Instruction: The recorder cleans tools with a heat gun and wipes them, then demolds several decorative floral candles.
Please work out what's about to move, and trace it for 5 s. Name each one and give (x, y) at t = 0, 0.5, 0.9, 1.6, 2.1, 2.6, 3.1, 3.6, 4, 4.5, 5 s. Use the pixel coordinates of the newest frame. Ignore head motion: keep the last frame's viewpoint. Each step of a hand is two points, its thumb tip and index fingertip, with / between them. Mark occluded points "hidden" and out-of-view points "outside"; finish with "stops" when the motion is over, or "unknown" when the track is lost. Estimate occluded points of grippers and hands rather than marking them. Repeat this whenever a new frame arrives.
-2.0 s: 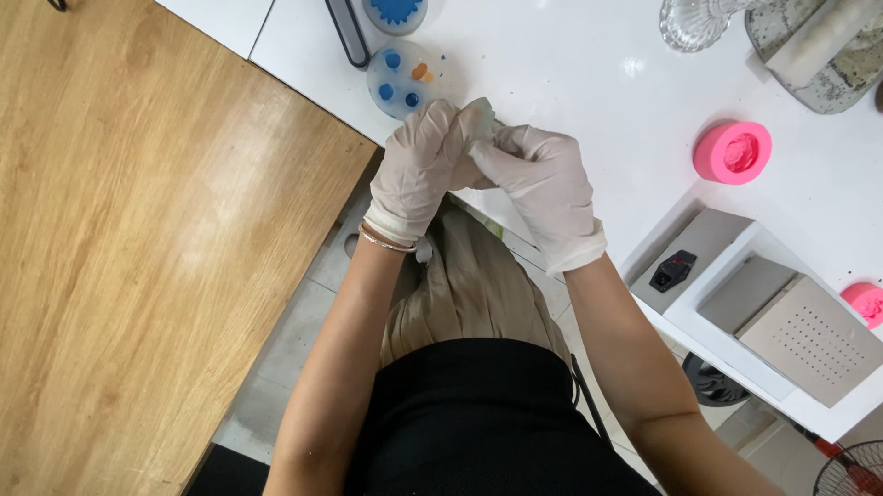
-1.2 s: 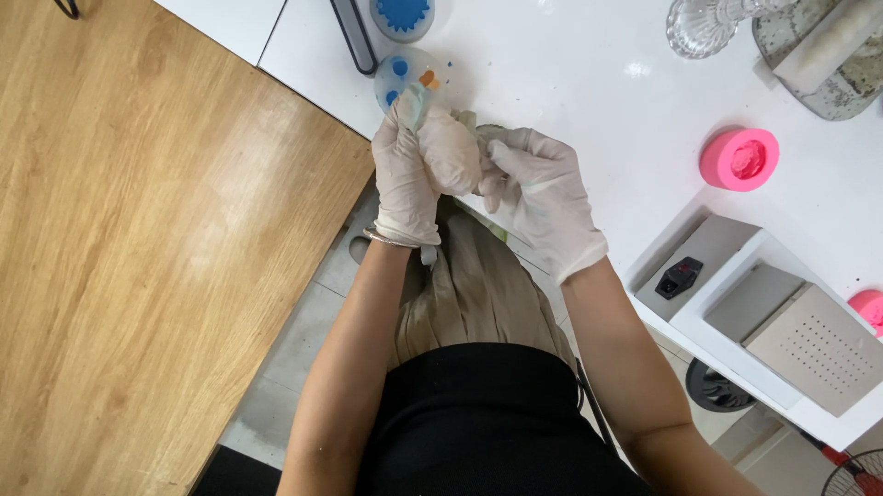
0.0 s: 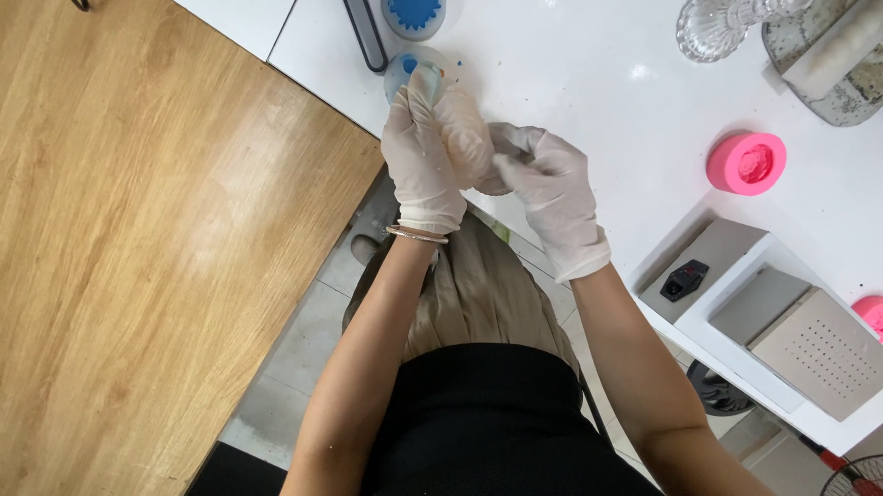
translucent white rose silicone mold: (464, 135) (467, 147) (470, 144) (466, 144) (456, 127) (460, 141) (458, 139) (465, 149) (480, 156) (512, 149) (513, 115)
left hand: (413, 85)/(434, 72) (434, 80)/(460, 104) (421, 84)/(446, 90) (413, 91)/(444, 96) (420, 90)/(442, 86) (419, 105)/(422, 82) (400, 106)/(429, 86) (407, 118)/(419, 93) (409, 83)/(448, 80) (481, 82)/(474, 86) (512, 191)/(464, 99)
right hand: (496, 159)/(485, 137) (489, 143)/(500, 144) (489, 167)/(491, 135) (494, 161)/(481, 141) (472, 157)/(467, 121) (478, 161)/(476, 121) (495, 170)/(493, 132) (568, 118)/(564, 101) (521, 149)/(504, 143) (533, 153)/(532, 155) (531, 156)/(544, 151)

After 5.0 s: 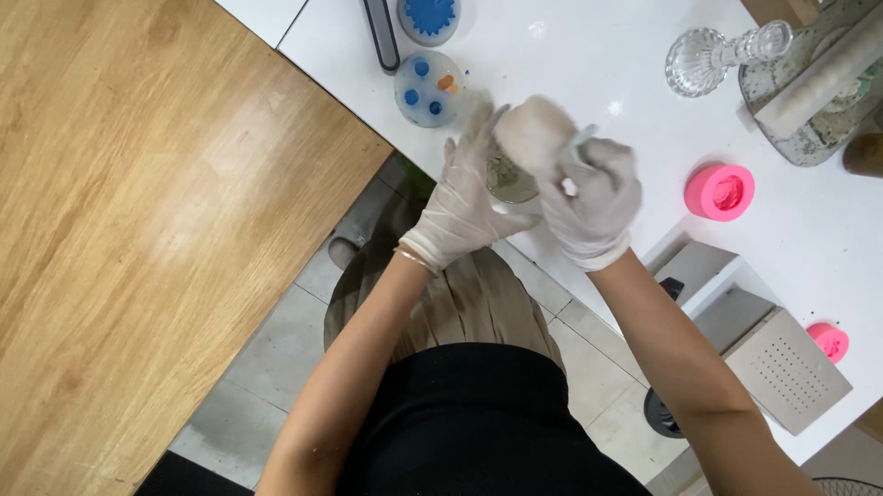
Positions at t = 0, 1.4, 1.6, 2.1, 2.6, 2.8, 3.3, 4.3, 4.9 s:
translucent white rose silicone mold: (534, 132) (721, 147) (608, 190) (855, 124) (549, 190) (715, 158) (682, 132) (209, 269) hidden
ribbed glass cup with wax scraps: (509, 176) (535, 176) (542, 187) (539, 187) (544, 185) (543, 179) (545, 193) hidden hidden
left hand: (526, 204)/(492, 112) (539, 211)/(528, 134) (543, 214)/(530, 137) (539, 221)/(532, 145) (549, 217)/(537, 143) (546, 220)/(540, 145) (551, 228)/(538, 148) (269, 311)/(54, 173) outside
right hand: (546, 172)/(563, 167) (601, 211)/(600, 203) (557, 231)/(552, 225) (585, 225)/(594, 228) (565, 228)/(569, 233) (640, 208)/(650, 217) (696, 163)/(726, 162) (282, 324)/(157, 159) unknown

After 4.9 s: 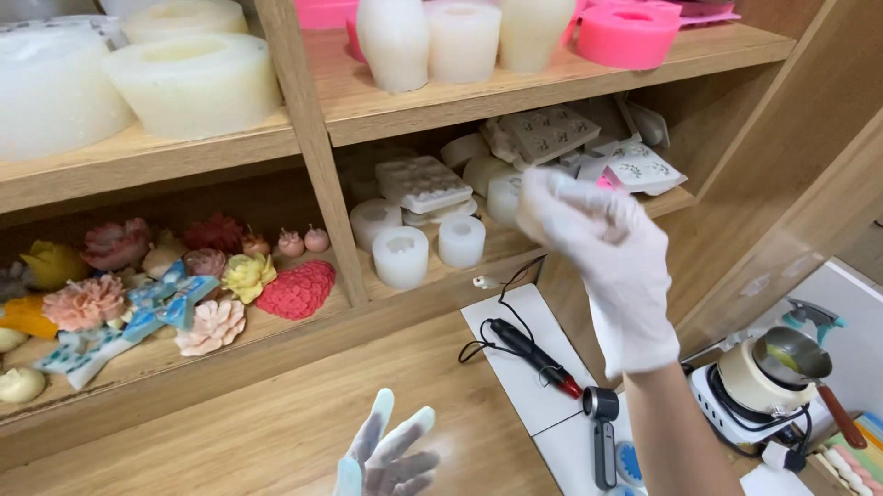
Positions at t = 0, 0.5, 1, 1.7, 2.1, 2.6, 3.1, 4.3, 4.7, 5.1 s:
translucent white rose silicone mold: (541, 207) (462, 148) hidden hidden hidden hidden hidden hidden hidden hidden
round mold with three blue cavities and orange wax: (626, 481) (626, 481) (626, 481) (626, 481) (613, 465) (764, 482) (788, 491) stops
round mold with blue wax flower: (629, 463) (629, 463) (629, 463) (629, 463) (629, 463) (643, 408) (700, 442) outside stops
left hand: (359, 436)/(388, 400) (409, 452)/(396, 415) (473, 440)/(463, 387) (601, 494)/(549, 433) outside/(575, 479) (640, 432)/(672, 387) (712, 464)/(715, 421) outside/(741, 490) outside/(698, 491) outside
right hand: (543, 216)/(551, 194) (457, 161)/(492, 154) outside outside/(681, 475) (601, 486)/(643, 449) (743, 491)/(793, 471) outside outside outside (655, 455)/(659, 428)

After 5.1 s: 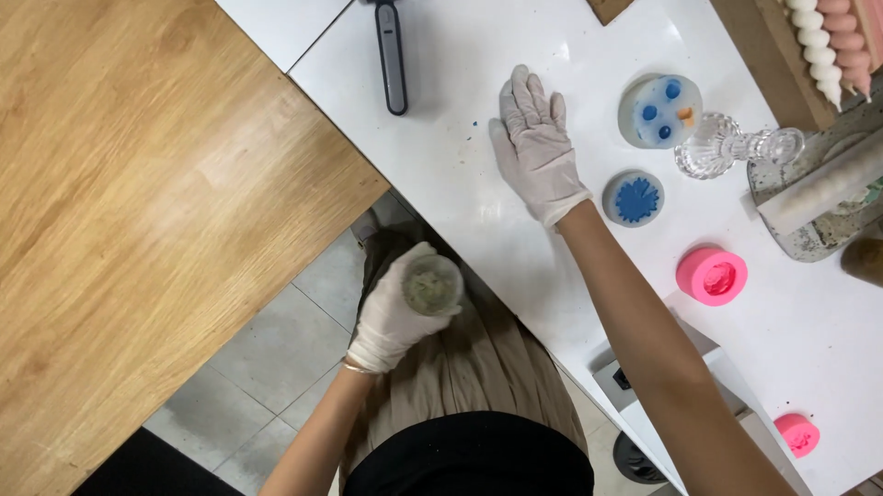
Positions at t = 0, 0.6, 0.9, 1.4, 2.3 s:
ribbed glass cup with wax scraps: (432, 285) (406, 243) (409, 242) (392, 226) (401, 230)
left hand: (460, 315)/(429, 245) (424, 269)/(391, 215) (420, 265)/(392, 214) (416, 248)/(379, 216) (421, 254)/(389, 213)
right hand: (493, 132)/(505, 88) (502, 195)/(519, 165) (412, 268)/(414, 231) (427, 172)/(435, 127) (450, 142)/(455, 132)

